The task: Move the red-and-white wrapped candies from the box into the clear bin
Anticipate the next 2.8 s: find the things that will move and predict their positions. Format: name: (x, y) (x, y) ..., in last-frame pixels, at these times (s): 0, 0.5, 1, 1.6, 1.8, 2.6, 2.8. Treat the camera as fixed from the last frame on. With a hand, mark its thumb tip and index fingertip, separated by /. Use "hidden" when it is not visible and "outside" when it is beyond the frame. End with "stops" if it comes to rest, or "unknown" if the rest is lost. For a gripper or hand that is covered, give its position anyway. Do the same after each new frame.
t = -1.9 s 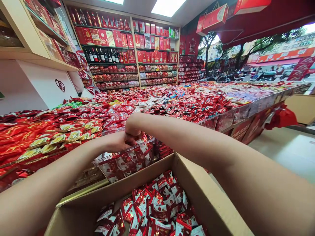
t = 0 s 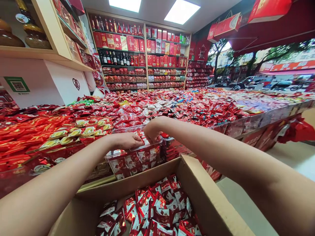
red-and-white wrapped candy: (143, 138) (138, 145) hidden hidden hidden hidden hidden
red-and-white wrapped candy: hidden hidden hidden hidden hidden (141, 199) (141, 205)
left hand: (147, 146)/(141, 151) (133, 157)/(132, 157) (135, 155)/(135, 156) (125, 160)/(125, 160) (123, 152)/(129, 151) (129, 197)/(134, 192) (140, 210)/(142, 192)
right hand: (157, 141)/(155, 144) (146, 153)/(143, 149) (144, 153)/(141, 150) (143, 146)/(141, 146) (143, 146)/(143, 146) (162, 207)/(161, 203) (146, 199)/(148, 197)

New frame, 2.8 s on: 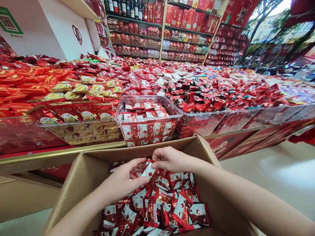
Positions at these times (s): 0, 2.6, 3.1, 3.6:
red-and-white wrapped candy: (149, 172) (146, 110) hidden hidden
right hand: (153, 167)/(155, 165) (142, 109)/(143, 111) (163, 181)/(158, 170) (154, 167)/(159, 167)

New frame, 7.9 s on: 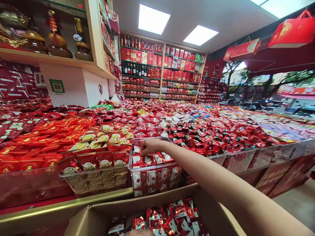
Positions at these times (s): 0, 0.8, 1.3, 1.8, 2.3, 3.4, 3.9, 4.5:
red-and-white wrapped candy: hidden hidden hidden outside (160, 228) (152, 150) (152, 158) (156, 161)
right hand: (141, 156)/(143, 155) (142, 149)/(143, 149) (177, 223)/(174, 229) outside/(164, 235) (166, 216)/(168, 215) (156, 160)/(158, 159) (157, 162)/(159, 162) (158, 161)/(161, 160)

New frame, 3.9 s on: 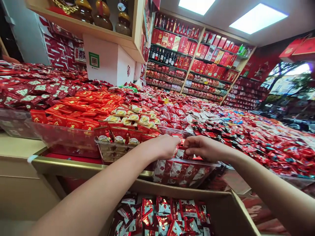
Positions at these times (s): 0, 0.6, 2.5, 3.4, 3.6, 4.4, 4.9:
red-and-white wrapped candy: (180, 147) (184, 151) (182, 140) (179, 151) (178, 150) hidden hidden
right hand: (186, 153)/(187, 153) (187, 152)/(189, 152) (192, 141)/(188, 139) (183, 155)/(183, 157) (185, 156)/(183, 156) outside outside/(177, 226)

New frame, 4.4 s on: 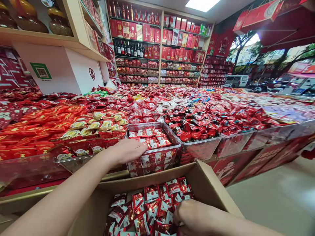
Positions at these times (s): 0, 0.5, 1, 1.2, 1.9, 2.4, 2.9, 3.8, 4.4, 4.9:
red-and-white wrapped candy: hidden hidden (154, 212) (155, 195) (164, 185) (156, 207) (162, 133) (153, 141) hidden hidden
left hand: (146, 147)/(142, 157) (148, 145)/(138, 157) (148, 144)/(138, 156) (149, 146)/(139, 157) (150, 147)/(141, 156) (149, 146)/(140, 155) (155, 144)/(153, 154) (155, 145)/(153, 154) (160, 143)/(154, 150) (156, 142)/(155, 145)
right hand: (182, 234)/(178, 231) (169, 228)/(162, 208) (159, 218)/(159, 213) (154, 195)/(159, 201) (164, 171)/(165, 178) (164, 223)/(158, 202) (168, 132)/(163, 131) (159, 147)/(157, 147) (187, 193)/(184, 201) (153, 200)/(153, 194)

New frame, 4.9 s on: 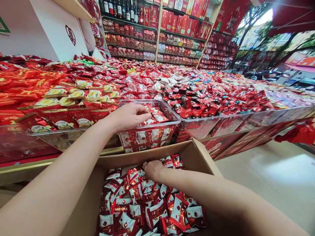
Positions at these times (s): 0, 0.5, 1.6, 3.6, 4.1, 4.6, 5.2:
red-and-white wrapped candy: hidden (150, 160) (171, 101) hidden hidden (162, 116) (158, 113)
left hand: (151, 116)/(150, 121) (142, 116)/(147, 105) (151, 115)/(154, 115) unknown
right hand: (146, 174)/(146, 169) (152, 157)/(153, 169) (181, 96)/(173, 96) unknown

